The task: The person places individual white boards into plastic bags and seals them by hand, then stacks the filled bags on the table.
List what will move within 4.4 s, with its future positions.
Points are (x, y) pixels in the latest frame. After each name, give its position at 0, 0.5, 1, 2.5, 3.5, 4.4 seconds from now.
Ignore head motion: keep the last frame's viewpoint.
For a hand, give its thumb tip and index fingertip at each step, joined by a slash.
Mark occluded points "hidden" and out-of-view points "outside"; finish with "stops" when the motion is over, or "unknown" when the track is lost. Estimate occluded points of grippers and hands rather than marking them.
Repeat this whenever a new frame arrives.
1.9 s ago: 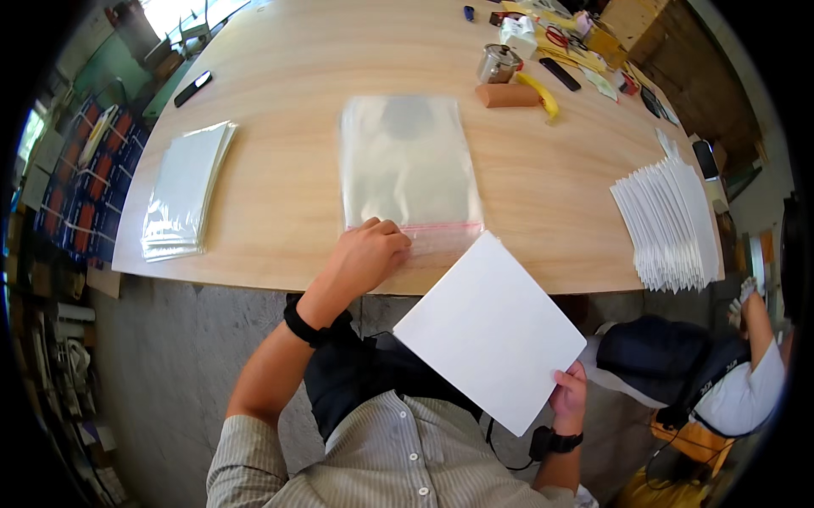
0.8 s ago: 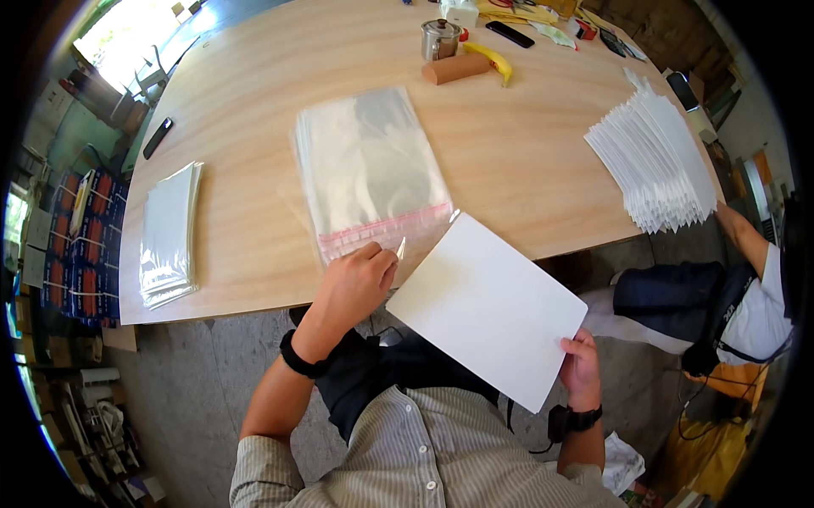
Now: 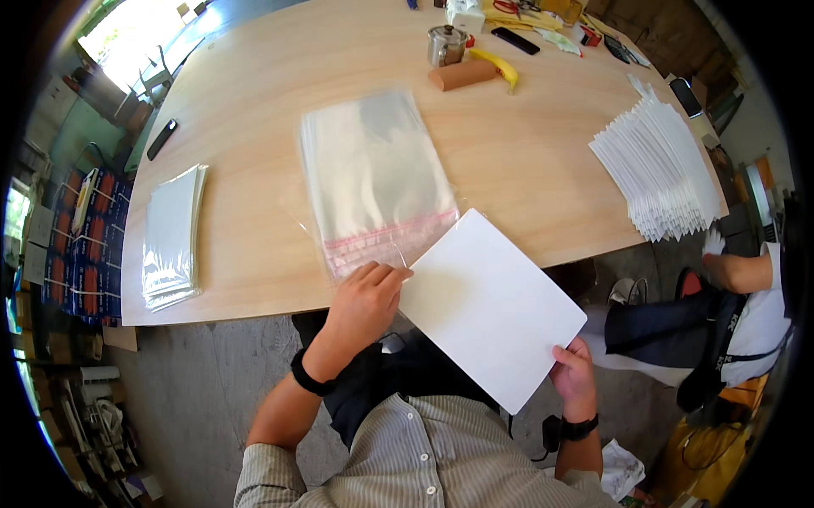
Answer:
white board: (490, 309) (488, 311) (487, 308) (467, 291) (422, 211) (398, 200)
clear plastic bag: (378, 190) (381, 190) (382, 189) (380, 201) (420, 214) (399, 205)
left hand: (397, 285)/(406, 276) (405, 274)/(415, 252) (419, 270)/(420, 253) (395, 267)/(401, 257) (421, 295)/(432, 283) (419, 281)/(425, 272)
right hand: (556, 348)/(548, 330) (549, 352)/(539, 334) (545, 347)/(537, 330) (538, 332)/(529, 314) (469, 270)/(459, 245) (490, 269)/(491, 256)

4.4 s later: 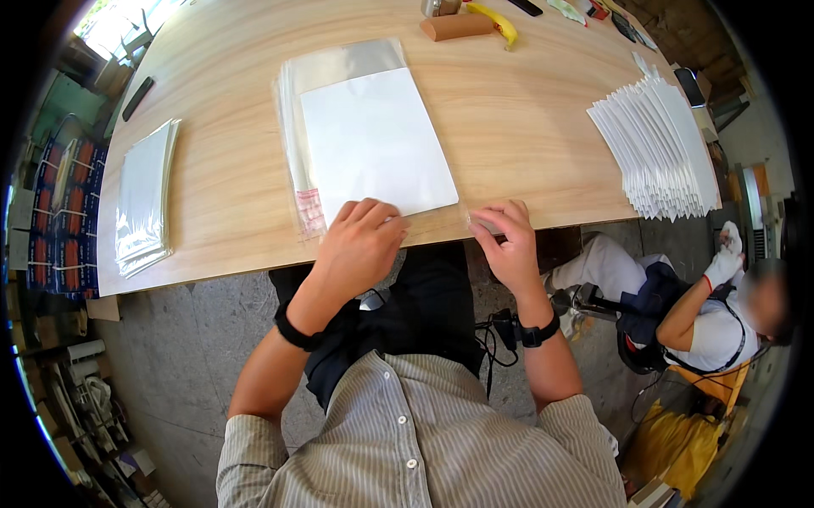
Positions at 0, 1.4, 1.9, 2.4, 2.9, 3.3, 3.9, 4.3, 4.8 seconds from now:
white board: (376, 147) (373, 152) (374, 153) (375, 154) (375, 158) (381, 155) (373, 154) (367, 157) (365, 162)
clear plastic bag: (378, 152) (374, 157) (375, 157) (376, 159) (376, 163) (382, 160) (374, 158) (368, 160) (365, 164)
left hand: (397, 235)/(404, 225) (431, 238)/(453, 213) (430, 238)/(453, 213) (425, 239)/(450, 214) (426, 234)/(449, 204) (380, 279)/(408, 248) (335, 278)/(342, 239) (333, 254)/(333, 247) (313, 245)/(311, 242)
right hand: (474, 226)/(476, 213) (470, 223)/(472, 219) (472, 224)/(472, 224) (458, 308)/(451, 303) (516, 301)/(512, 297) (560, 253)/(562, 248) (501, 269)/(509, 244) (441, 245)/(432, 208) (439, 218)/(442, 214)

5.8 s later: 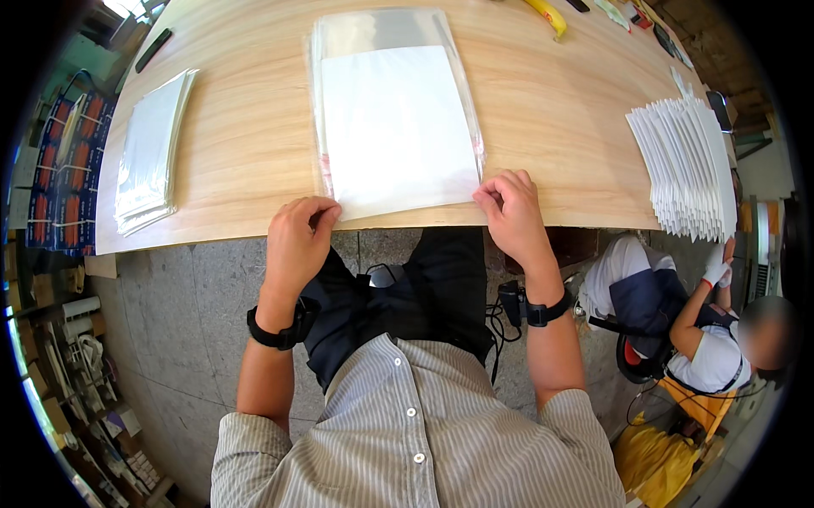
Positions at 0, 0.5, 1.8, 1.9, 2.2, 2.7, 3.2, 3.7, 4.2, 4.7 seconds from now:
white board: (398, 130) (396, 126) (398, 122) (397, 120) (395, 104) (216, 156) (155, 145) (157, 141) (149, 146) (144, 148)
clear plastic bag: (398, 130) (396, 126) (398, 122) (397, 120) (395, 104) (217, 155) (155, 144) (157, 141) (149, 146) (144, 148)
left hand: (333, 210)/(329, 206) (336, 206)/(328, 202) (368, 247)/(336, 199) (369, 248)/(337, 200) (321, 229)/(282, 193) (198, 217)/(193, 200) (130, 196)/(129, 193) (163, 174)/(136, 168) (179, 168)/(160, 151) (348, 155)/(349, 134)
right hand: (474, 194)/(484, 197) (472, 183)/(491, 191) (472, 179)/(477, 174) (471, 178)/(475, 170) (471, 173)/(471, 147) (347, 208)/(347, 157) (522, 173)/(521, 145) (546, 173)/(551, 160) (535, 176)/(538, 165) (528, 174)/(532, 165)

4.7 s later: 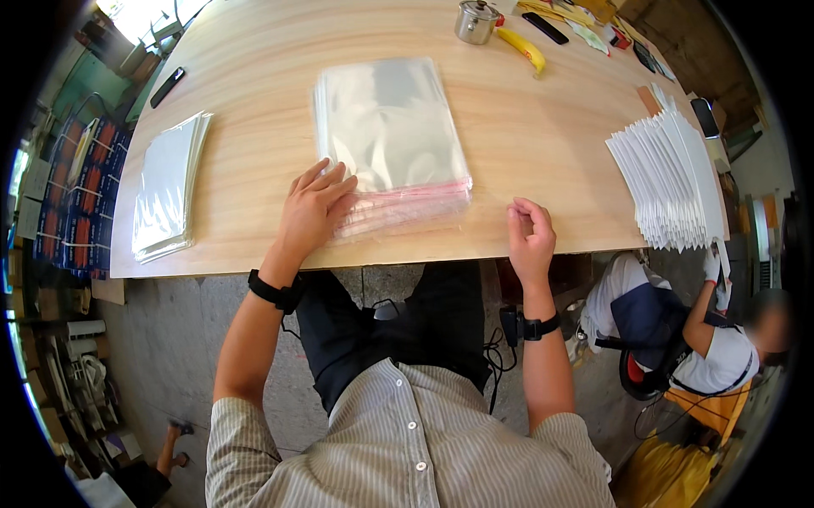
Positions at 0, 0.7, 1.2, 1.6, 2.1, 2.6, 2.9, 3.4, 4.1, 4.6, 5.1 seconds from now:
clear plastic bag: (392, 140) (393, 141) (392, 141) (393, 139) (392, 140) (391, 138) (391, 139) (391, 141) (399, 139) (390, 151) (399, 162)
left hand: (351, 200)/(351, 181) (362, 220)/(359, 205) (362, 218)/(358, 209) (358, 208)/(354, 205) (354, 209)/(355, 200) (360, 204)/(356, 187) (359, 203)/(326, 153) (363, 217)/(326, 161) (384, 248)/(384, 221) (375, 238)/(366, 217) (405, 247)/(408, 224)
right hand: (513, 210)/(517, 201) (508, 211)/(510, 204) (475, 214)/(472, 190) (458, 209)/(456, 185) (456, 200)/(459, 193) (426, 195)/(427, 192) (433, 182)/(433, 180) (439, 176)/(441, 173) (483, 134)/(482, 133) (456, 206)/(452, 196) (461, 231)/(450, 224)

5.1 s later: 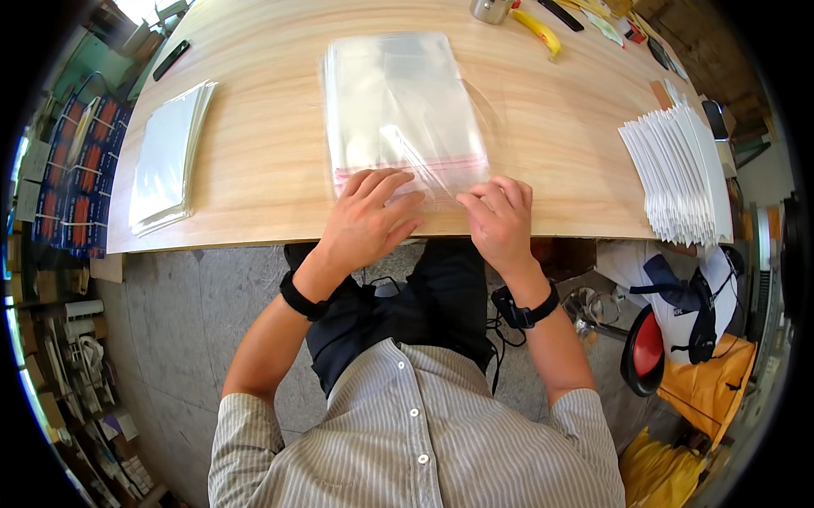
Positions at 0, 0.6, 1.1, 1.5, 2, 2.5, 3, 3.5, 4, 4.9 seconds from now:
white board: hidden hidden hidden hidden (719, 175) (724, 184) (719, 180) (717, 188) (712, 194) (517, 291)
clear plastic bag: (411, 132) (414, 134) (419, 142) (426, 148) (434, 138) (434, 141) (432, 140) (434, 141) (435, 139) (423, 141)
left hand: (414, 219)/(419, 194) (413, 221)/(416, 195) (444, 218)/(449, 191) (440, 213)/(443, 202) (432, 213)/(435, 204) (425, 223)/(430, 207) (422, 223)/(427, 206) (422, 222)/(428, 205) (425, 222)/(431, 205) (419, 223)/(430, 208)
right hand: (473, 205)/(462, 197) (481, 209)/(477, 196) (486, 226)/(482, 226) (488, 233)/(484, 230) (502, 241)/(495, 230) (712, 247)/(720, 245) (706, 232)/(711, 228) (704, 244)/(701, 250) (702, 241)/(698, 237) (579, 344)/(569, 324)

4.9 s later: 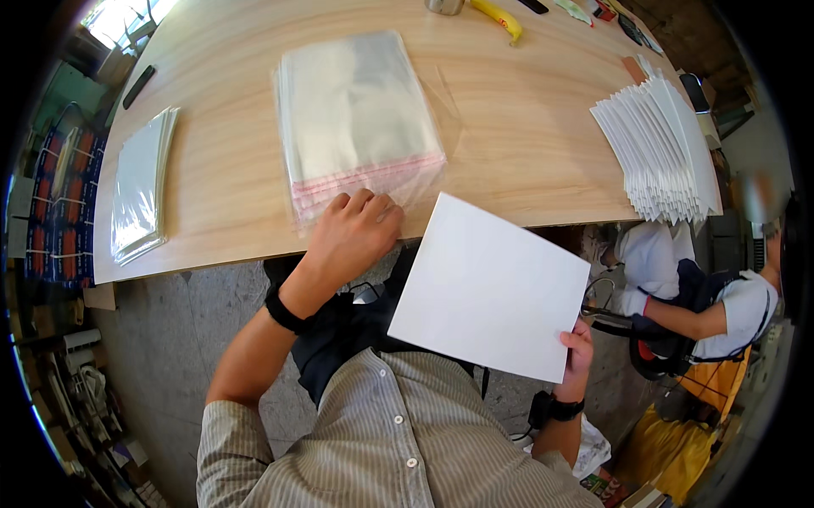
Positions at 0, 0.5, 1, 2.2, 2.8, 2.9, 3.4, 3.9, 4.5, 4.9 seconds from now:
white board: (491, 288) (481, 308) (476, 309) (478, 251) (421, 177) (409, 171) (388, 177) (381, 156) (392, 155) (377, 149)
clear plastic bag: (379, 144) (375, 143) (376, 141) (416, 182) (422, 181) (413, 175) (395, 180) (387, 160) (402, 154) (383, 155)
left hand: (383, 227)/(392, 212) (387, 222)/(399, 205) (404, 211)/(396, 212) (427, 242)/(422, 246) (442, 284)/(444, 273) (435, 281)/(437, 268) (420, 291)/(424, 276) (382, 262)/(387, 243) (431, 245)/(424, 239) (406, 246)/(403, 232)
right hand: (564, 336)/(553, 316) (552, 355)/(541, 341) (544, 358)/(535, 346) (525, 326)/(521, 308) (469, 255)/(459, 248) (462, 252)/(451, 246) (440, 261)/(437, 245) (423, 236)/(410, 241) (445, 217)/(441, 218) (485, 239)/(482, 231)

